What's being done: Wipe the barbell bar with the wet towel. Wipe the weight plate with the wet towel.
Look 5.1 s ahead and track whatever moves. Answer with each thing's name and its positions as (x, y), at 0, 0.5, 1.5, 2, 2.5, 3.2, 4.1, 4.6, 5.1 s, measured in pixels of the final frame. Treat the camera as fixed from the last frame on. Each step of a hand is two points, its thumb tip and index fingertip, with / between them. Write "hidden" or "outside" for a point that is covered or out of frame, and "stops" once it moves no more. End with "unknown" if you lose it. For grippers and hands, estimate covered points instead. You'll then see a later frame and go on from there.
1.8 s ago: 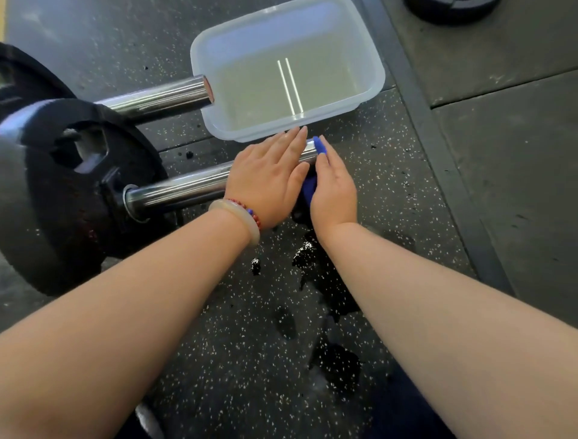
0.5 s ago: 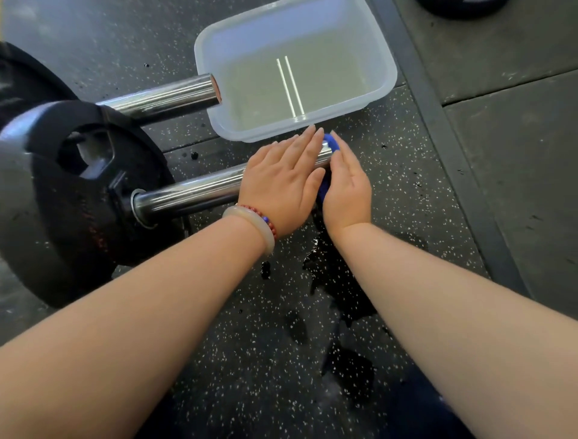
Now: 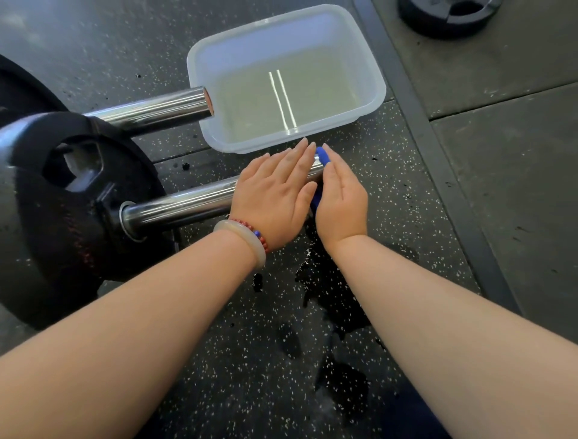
blue wet towel: (321, 167) (321, 185) outside hidden hidden outside outside (3, 234) outside
right hand: (331, 167)/(323, 149) (329, 173)/(321, 159) outside unknown

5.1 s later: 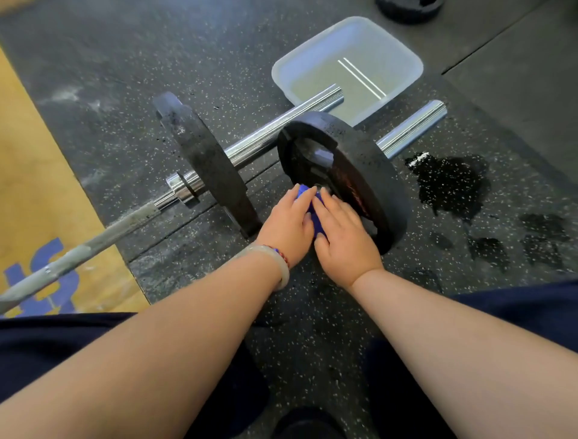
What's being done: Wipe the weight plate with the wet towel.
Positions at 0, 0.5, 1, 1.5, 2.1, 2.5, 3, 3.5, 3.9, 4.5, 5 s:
blue wet towel: (311, 206) (323, 217) (317, 211) (324, 209) (321, 205) (324, 204) (328, 205) (332, 224) (315, 218) (308, 220) (307, 213)
left hand: (310, 210)/(313, 184) (304, 215)/(301, 185) (316, 210)/(296, 183) (321, 214)/(301, 195) (315, 197)/(300, 199) (326, 198)/(303, 194) (320, 197)/(303, 194) (328, 219)/(312, 192) (315, 218)/(292, 184) (310, 231)/(286, 191) (319, 224)/(290, 198)
right hand: (319, 228)/(316, 194) (356, 218)/(344, 186) (366, 208)/(350, 183) (364, 213)/(351, 198) (360, 208)/(350, 199) (359, 206)/(349, 194) (360, 205)/(351, 196) stops

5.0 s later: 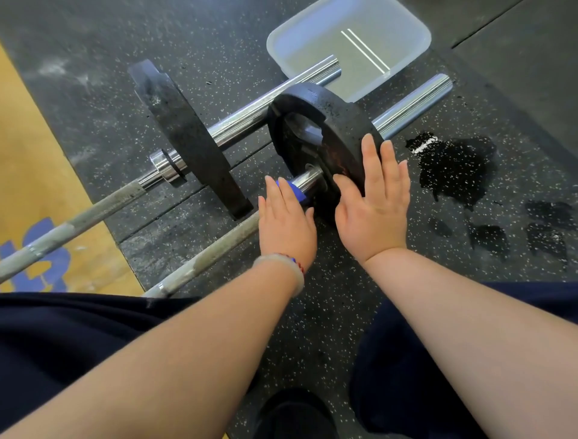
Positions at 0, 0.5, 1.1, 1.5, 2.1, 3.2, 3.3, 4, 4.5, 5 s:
blue wet towel: (296, 194) (284, 185) (285, 185) (286, 193) (290, 192) (309, 214) (322, 193) (313, 191) (322, 186) (323, 188)
left hand: (308, 206)/(279, 178) (305, 192)/(269, 172) (304, 185)/(285, 177) (292, 214)/(294, 173) (285, 215)/(308, 174) (327, 193)/(297, 177) (335, 192)/(298, 150) (298, 166)/(290, 150) (316, 190)/(292, 156) (311, 203)/(303, 164)

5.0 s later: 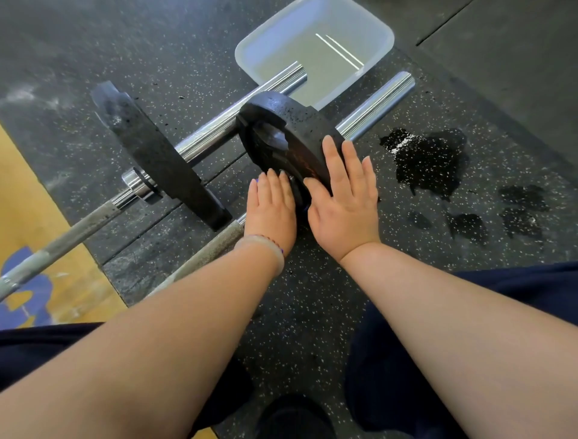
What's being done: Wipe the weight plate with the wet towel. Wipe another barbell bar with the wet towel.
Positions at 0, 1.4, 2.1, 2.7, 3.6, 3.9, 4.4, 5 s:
blue wet towel: (296, 193) (273, 187) (268, 196) (273, 192) (149, 148) outside outside outside
left hand: (286, 208)/(274, 170) (281, 195)/(255, 173) (273, 221)/(254, 179) (277, 204)/(261, 169) (114, 169)/(109, 79) outside unknown
right hand: (318, 190)/(312, 182) (318, 188)/(314, 183) (316, 188)/(312, 182) (313, 181)/(311, 178) (212, 128)/(188, 32) unknown

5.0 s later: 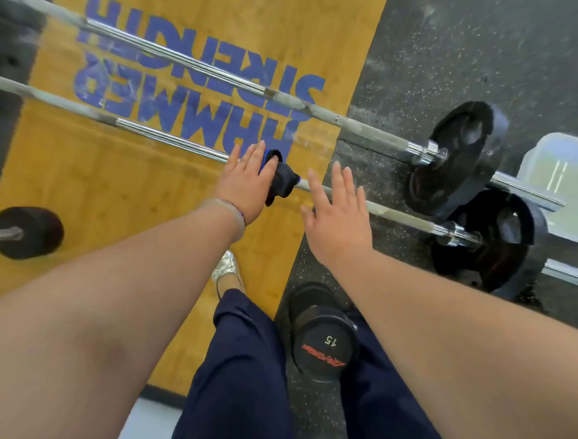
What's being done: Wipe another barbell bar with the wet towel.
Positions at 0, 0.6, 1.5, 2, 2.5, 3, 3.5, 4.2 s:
blue wet towel: (280, 177) (180, 129) (191, 101) (208, 120) (234, 151) (232, 160) (229, 166) (243, 179)
left hand: (263, 179)/(272, 146) (154, 131)/(172, 93) (158, 103)/(181, 88) (191, 124)/(214, 112) (226, 156)/(231, 148) (222, 166)/(233, 155) (221, 157)/(229, 145) (221, 166)/(228, 152)
right hand: (306, 201)/(313, 165) (210, 149)/(224, 109) (195, 89)/(214, 57) (211, 135)/(229, 110) (233, 162)/(244, 145) (233, 166)/(242, 148) (239, 179)/(239, 178) (244, 167)/(260, 154)

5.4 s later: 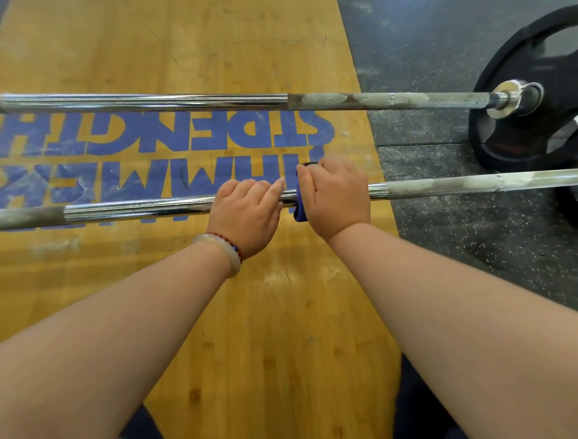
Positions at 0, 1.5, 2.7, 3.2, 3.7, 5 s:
right hand: (305, 167)/(309, 183) (295, 210)/(295, 184) (289, 218)/(288, 186) (311, 205)/(318, 172) (311, 189)/(325, 156) (300, 204)/(295, 172)

